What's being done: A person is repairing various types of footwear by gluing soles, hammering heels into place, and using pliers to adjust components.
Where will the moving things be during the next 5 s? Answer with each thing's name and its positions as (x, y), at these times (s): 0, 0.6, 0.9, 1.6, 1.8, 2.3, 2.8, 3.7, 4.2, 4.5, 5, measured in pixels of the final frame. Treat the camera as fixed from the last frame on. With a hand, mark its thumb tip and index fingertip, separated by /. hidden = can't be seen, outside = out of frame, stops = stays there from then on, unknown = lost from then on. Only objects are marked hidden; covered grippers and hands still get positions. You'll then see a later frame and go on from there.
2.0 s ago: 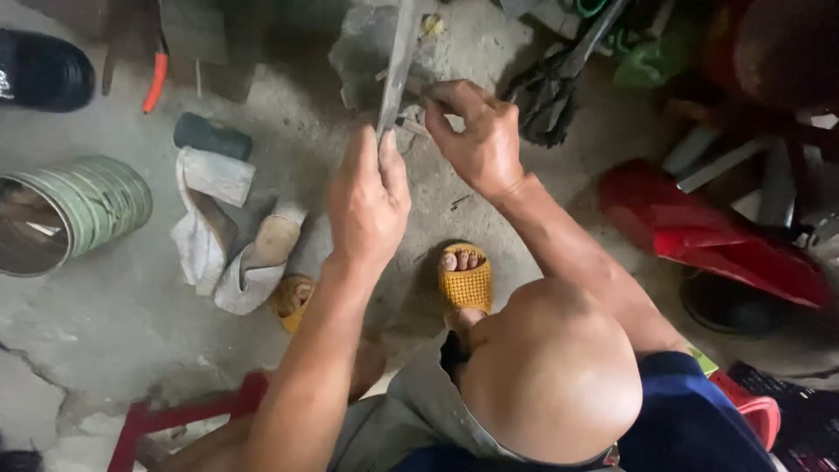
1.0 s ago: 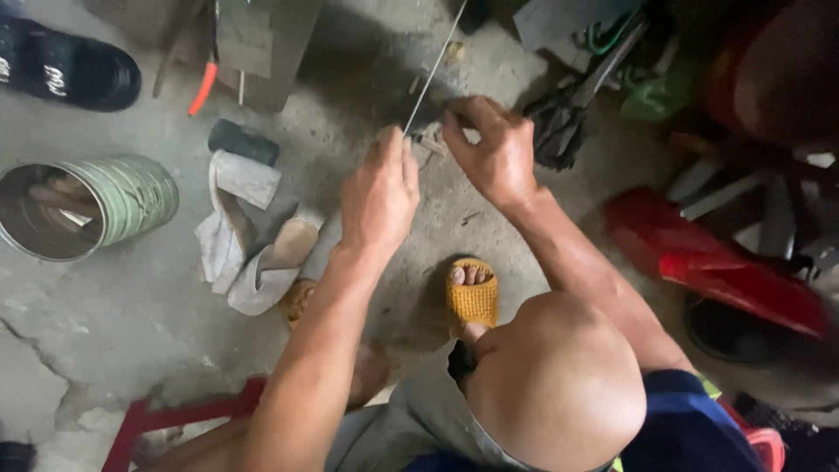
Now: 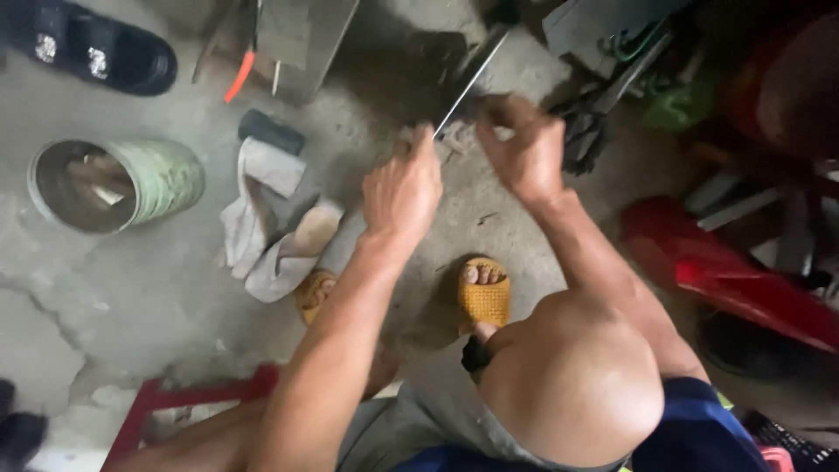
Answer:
steel cleaver: (465, 90) (427, 81) stops
pale gray block-heel sandal with hollow heel: (260, 199) (260, 199) (232, 210) hidden outside hidden hidden outside hidden hidden hidden
small wooden stick: hidden (505, 153) (476, 159) (376, 405) outside hidden (290, 362) (252, 379) (229, 390) (175, 420) outside
left hand: (431, 155)/(425, 126) (314, 194)/(240, 130) (250, 169)/(192, 98) (190, 406)/(31, 93) (255, 411)/(139, 121) (214, 400)/(14, 159) (222, 383)/(73, 144) (130, 282)/outside (72, 345)/outside (137, 365)/outside (131, 395)/outside
right hand: (475, 118)/(482, 109) (528, 126)/(525, 136) (509, 125)/(513, 138) (547, 439)/(527, 359) outside/(410, 437) unknown

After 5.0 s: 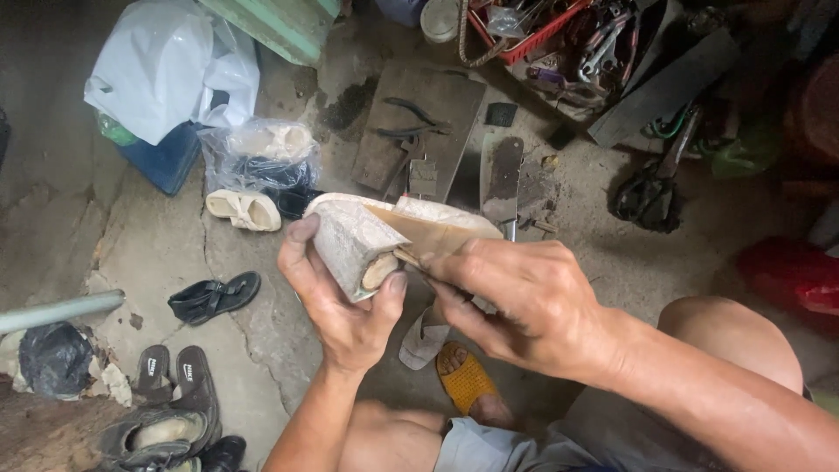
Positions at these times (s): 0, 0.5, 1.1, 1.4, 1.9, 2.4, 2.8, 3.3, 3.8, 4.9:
pale gray block-heel sandal with hollow heel: (391, 236) (402, 231) (391, 226) (387, 230) (388, 231) (387, 226) (399, 218) (389, 223) (449, 315) (537, 150)
small wooden stick: (413, 261) (432, 263) (419, 243) (416, 247) (417, 249) (414, 241) (420, 232) (413, 232) hidden (553, 143)
left hand: (392, 277)/(315, 225) (377, 264)/(314, 209) (400, 255)/(321, 225) (401, 261)/(326, 227) (402, 260)/(331, 222) (399, 260)/(327, 226) (399, 243)/(344, 203) (402, 247)/(332, 217) (407, 264)/(397, 179) (395, 202)/(382, 189)
right hand: (433, 295)/(431, 265) (443, 276)/(455, 271) (439, 262)/(431, 242) (448, 276)/(436, 239) (454, 261)/(448, 243) (440, 265)/(436, 232) (424, 267)/(429, 215) (434, 248)/(438, 240) (435, 302)/(406, 209) (540, 188)/(562, 119)

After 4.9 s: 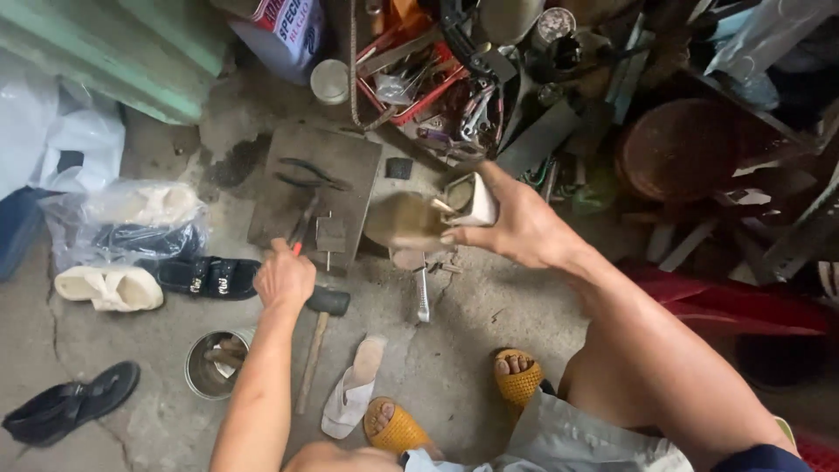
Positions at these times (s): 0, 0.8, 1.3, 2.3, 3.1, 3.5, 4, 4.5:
pale gray block-heel sandal with hollow heel: (430, 214) (416, 152) (391, 160) (413, 179) (414, 226) (405, 229) (421, 249) (499, 267)
small wooden stick: (443, 207) (472, 249) (465, 259) (449, 222) (403, 244) (395, 234) (98, 231) (331, 276)
pincer pliers with one orange handle: (303, 228) (325, 329) (407, 353) (363, 310) (381, 300) (374, 301) (148, 318) (302, 334)
left hand: (299, 258)/(283, 245) (355, 377)/(298, 332) (397, 386)/(371, 341) (359, 347)/(356, 314) (382, 337)/(374, 289) (381, 335)/(384, 308) (209, 319)/(165, 288) (315, 352)/(330, 338)
right hand: (438, 249)/(448, 184) (473, 250)/(495, 180) (454, 255)/(477, 190) (443, 243)/(474, 174) (419, 273)/(426, 202) (402, 274)/(428, 220) (430, 286)/(442, 248) (530, 297)/(546, 261)

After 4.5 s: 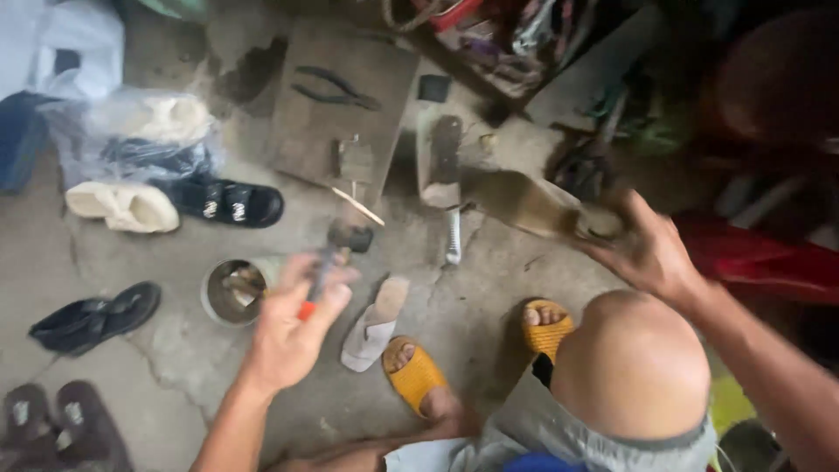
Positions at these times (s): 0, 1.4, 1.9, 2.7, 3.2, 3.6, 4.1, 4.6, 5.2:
steel cleaver: (442, 169) (442, 169) (442, 169) (451, 157) (473, 151) (478, 161) (477, 153) (472, 163) (446, 145)
pale gray block-heel sandal with hollow heel: (544, 210) hidden (568, 181) stops
small wooden stick: (358, 206) (489, 196) (495, 191) (464, 180) (470, 183) (478, 189) hidden hidden (440, 209)
pincer pliers with one orange handle: (325, 269) (296, 178) (306, 185) stops
left hand: (339, 289)/(355, 275) (315, 201)/(297, 203) (466, 224)/(420, 188) (445, 217)/(443, 226) (457, 209)/(452, 203) (462, 213)/(452, 206) (456, 218)/(451, 210) (455, 222)/(447, 216) (416, 213)/(419, 180)
right hand: (579, 246)/(602, 206) (487, 205)/(486, 193) (511, 197)/(506, 193) (468, 179)/(470, 171) (471, 181)/(470, 172) (469, 182)/(473, 179) (478, 191)/(488, 178) (478, 209)/(482, 194) (492, 250)/(497, 243)

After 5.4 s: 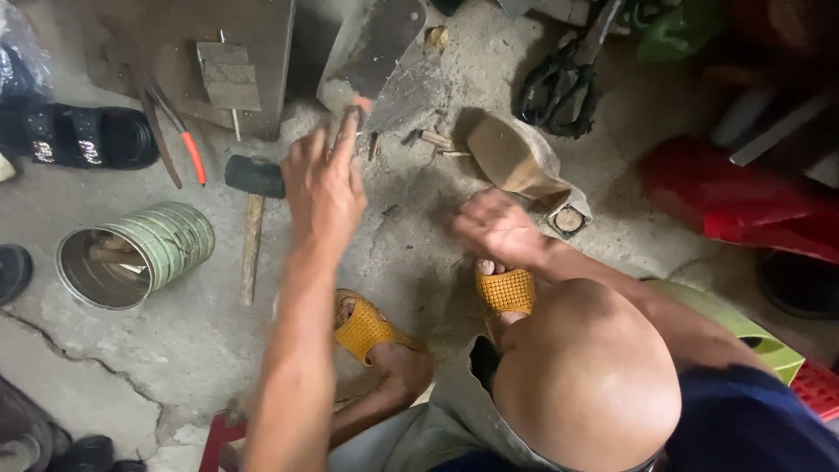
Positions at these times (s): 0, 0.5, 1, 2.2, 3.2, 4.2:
steel cleaver: (371, 63) (387, 57) stops
pale gray block-heel sandal with hollow heel: (526, 168) (526, 168) (638, 138) hidden hidden hidden
small wooden stick: (374, 146) (370, 145) (408, 200) hidden outside (407, 162)
left hand: (348, 156)/(353, 111) (380, 157)/(370, 155) (407, 211)/(404, 191) unknown
right hand: (469, 213)/(476, 204) (537, 241)/(579, 192) (577, 217)/(633, 184) outside outside/(384, 450) (411, 156)/outside

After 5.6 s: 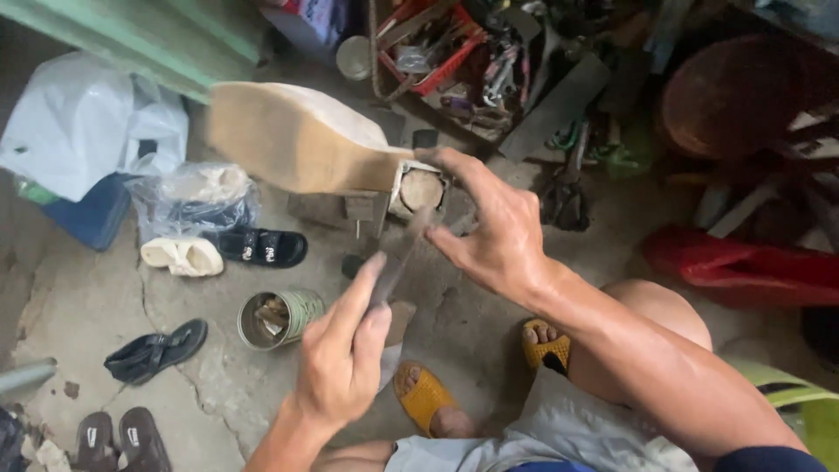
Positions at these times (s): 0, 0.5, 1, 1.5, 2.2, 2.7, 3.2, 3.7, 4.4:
pale gray block-heel sandal with hollow heel: (328, 147) (330, 143) (352, 124) (307, 150) (335, 302) (307, 395) (324, 371) (369, 324) (419, 325)
pincer pliers with one orange handle: (401, 258) (404, 254) (196, 225) (298, 211) (298, 211) (298, 211) (298, 211) (298, 211) (317, 200)
left hand: (379, 314)/(372, 264) (377, 306)/(377, 259) (219, 262)/(205, 228) (280, 201)/(251, 190) (339, 324)/(309, 273) (257, 331)/(333, 326) (306, 295)/(373, 308) (339, 270)/(398, 264) (338, 222)/(312, 204)
right hand: (430, 212)/(440, 151) (438, 208)/(444, 147) (442, 193)/(461, 129) (388, 214)/(408, 144) (383, 272)/(391, 284) (345, 358)/(305, 280) (362, 331)/(329, 253) (382, 316)/(359, 251) (396, 246)/(398, 246)

